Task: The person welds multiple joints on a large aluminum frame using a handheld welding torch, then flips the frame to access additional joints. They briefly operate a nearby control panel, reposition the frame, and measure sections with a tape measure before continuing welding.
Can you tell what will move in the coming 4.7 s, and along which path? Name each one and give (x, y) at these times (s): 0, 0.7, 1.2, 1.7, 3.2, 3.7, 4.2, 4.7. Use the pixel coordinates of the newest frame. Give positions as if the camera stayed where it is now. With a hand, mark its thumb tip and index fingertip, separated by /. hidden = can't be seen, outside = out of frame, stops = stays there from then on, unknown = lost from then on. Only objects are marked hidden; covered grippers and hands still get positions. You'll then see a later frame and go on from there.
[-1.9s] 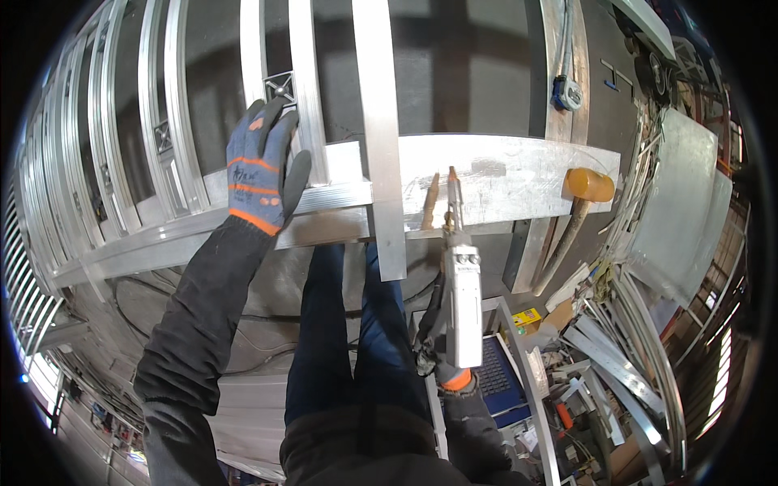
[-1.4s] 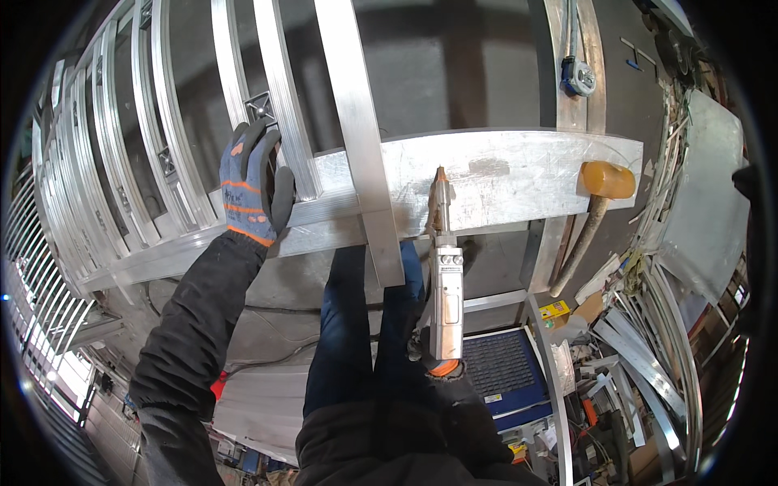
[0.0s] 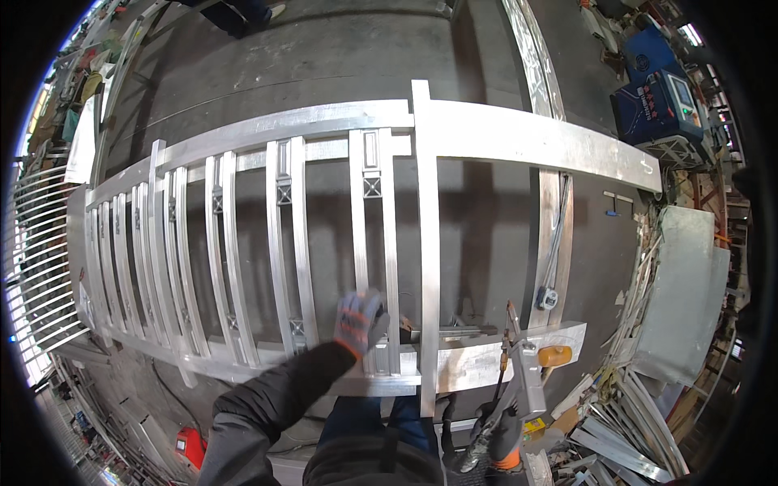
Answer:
silver handheld welding torch: (525, 371) (523, 168) (496, 155) (502, 156) (474, 142) (480, 151) (479, 159) (493, 191)
left hand: (378, 319)/(376, 293) (415, 99)/(413, 85) (422, 91)/(412, 84) (423, 90)/(417, 77) (423, 91)/(413, 78) (423, 89)/(414, 75) (426, 87)/(417, 71) (421, 91)/(414, 77)
right hand: (508, 407)/(483, 413) (540, 205)/(505, 208) (506, 184)/(487, 192) (508, 192)/(490, 205) (473, 172)/(455, 189) (481, 183)/(460, 199) (482, 191)/(460, 206) (502, 231)/(476, 237)

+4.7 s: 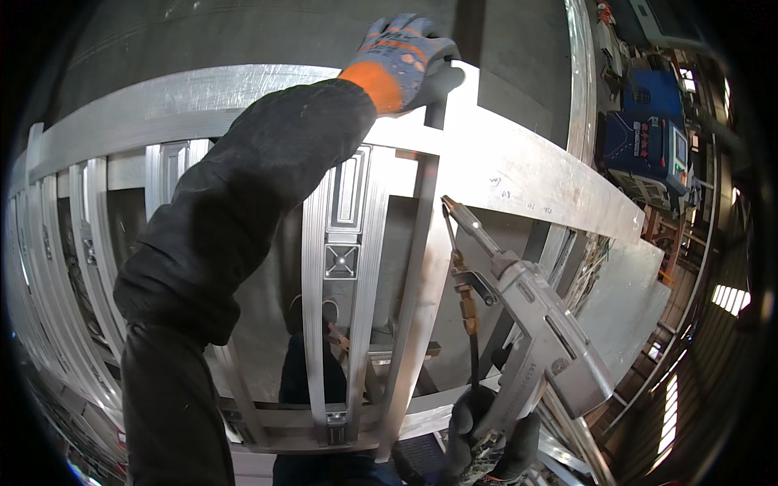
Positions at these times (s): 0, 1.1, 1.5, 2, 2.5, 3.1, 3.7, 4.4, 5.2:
silver handheld welding torch: (541, 318) (406, 452) (355, 442) (356, 441) (370, 434) (341, 444) (341, 444) (327, 441) (334, 439)
left hand: (449, 74)/(440, 45) (361, 478)/(367, 466) (318, 464)/(320, 456) (319, 462)/(328, 456) (331, 464)/(331, 454) (320, 466)/(323, 460) (322, 468)/(320, 461) (309, 459)/(311, 452) (292, 458)/(291, 449)
right hand: (548, 410)/(497, 372) (377, 472)/(381, 466) (340, 468)/(347, 461) (338, 463)/(343, 454) (355, 467)/(357, 463) (326, 474)/(329, 471) (318, 462)/(320, 458) (318, 476)/(329, 465) outside

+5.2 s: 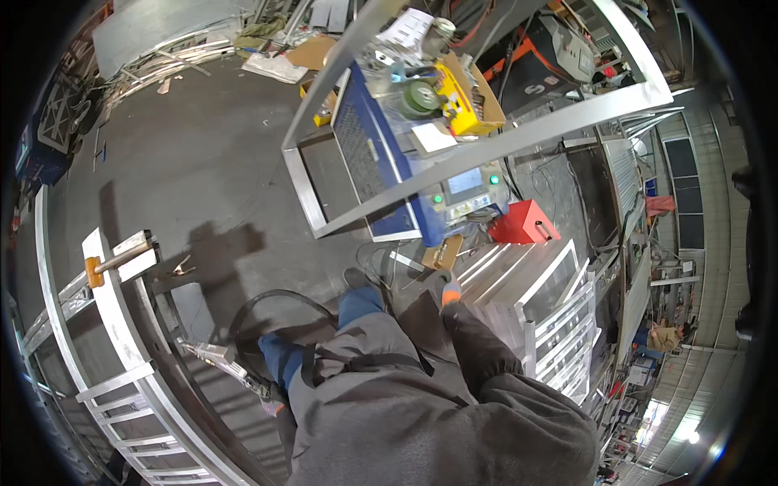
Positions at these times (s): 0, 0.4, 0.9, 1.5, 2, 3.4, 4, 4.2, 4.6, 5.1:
silver handheld welding torch: (221, 360) (285, 321) (320, 312) (307, 315) (311, 313) stops
left hand: (271, 389)/(265, 386) (306, 370)/(296, 367) (323, 365)/(311, 364) (319, 367)/(311, 362) (321, 366)/(314, 365) (330, 364)/(319, 364) (334, 363)/(321, 364) (333, 363)/(320, 364) stops
right hand: (443, 277)/(441, 269) (467, 203)/(468, 190) (472, 203)/(469, 200) (466, 205)/(468, 197) (471, 197)/(465, 181) (469, 197)/(464, 183) (466, 203)/(465, 193) (463, 209)/(458, 192) (463, 203)/(461, 188) (462, 198)/(461, 184)

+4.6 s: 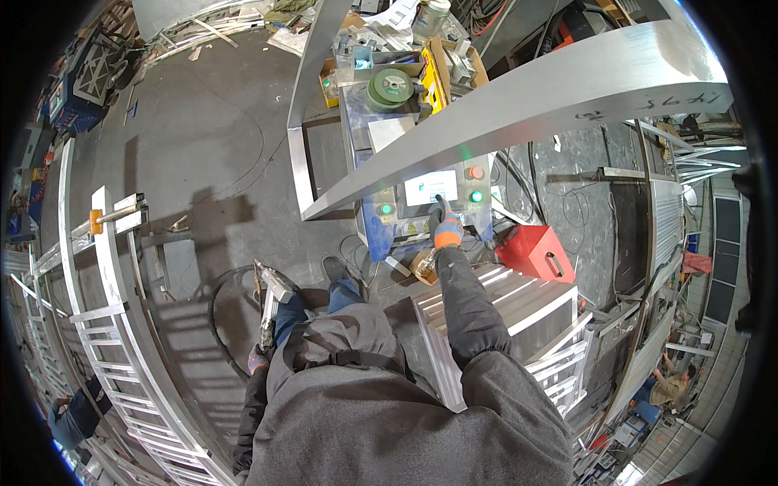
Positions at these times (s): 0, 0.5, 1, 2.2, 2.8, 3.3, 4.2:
right hand: (440, 217)/(441, 198) (434, 211)/(438, 194) (444, 213)/(450, 199) (444, 208)/(445, 190) (452, 208)/(458, 201) (451, 208)/(457, 208) (448, 208)/(453, 197)

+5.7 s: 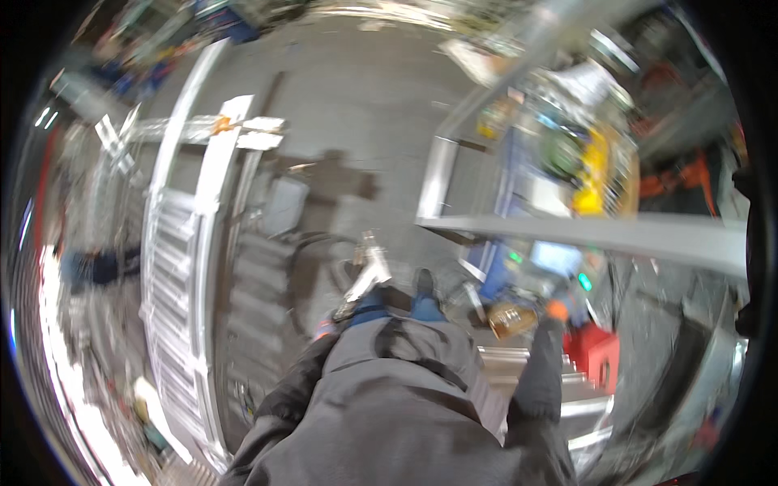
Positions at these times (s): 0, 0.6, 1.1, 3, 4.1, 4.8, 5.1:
silver handheld welding torch: (372, 267) (291, 157) (269, 211) (227, 140) (212, 146) stops
large aluminum railing frame: (173, 304) (173, 304) (173, 304) (173, 304) (173, 304) (178, 331) (182, 325)
left hand: (347, 320)/(335, 309) (318, 243)/(306, 230) (326, 254)/(326, 243) (242, 249)/(246, 249) (281, 381)/(287, 380) (193, 370)/(195, 373) (186, 356)/(190, 356)
right hand: (558, 283)/(561, 282) (278, 225)/(283, 214) (239, 230)/(244, 226) (238, 151)/(245, 148) (175, 267)/(176, 265) (170, 297)/(173, 289) (169, 298)/(176, 293)

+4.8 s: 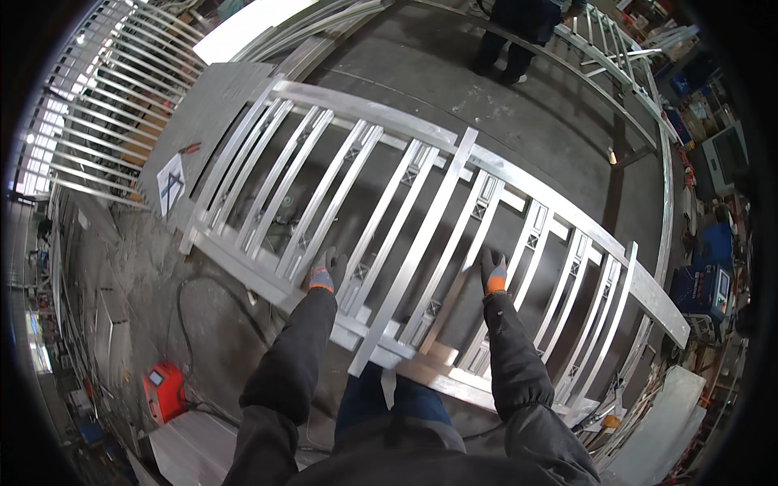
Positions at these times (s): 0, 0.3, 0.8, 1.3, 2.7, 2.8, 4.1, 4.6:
large aluminum railing frame: (419, 243) (423, 245) (443, 232) (530, 138) (524, 87) (525, 88) (432, 275) (416, 279)
left hand: (341, 260)/(334, 252) (363, 217)/(361, 217) (375, 193)/(383, 204) (400, 59)/(425, 59) (416, 71)/(405, 58) (283, 28)/(321, 19) (325, 351)/(327, 337) (325, 346)/(329, 348)
right hand: (484, 251)/(491, 250) (479, 231)/(479, 237) (498, 229)/(493, 236) (643, 169)/(634, 165) (588, 137)/(594, 129) (586, 149)/(591, 140) (471, 410)/(464, 417) (456, 407)/(453, 408)

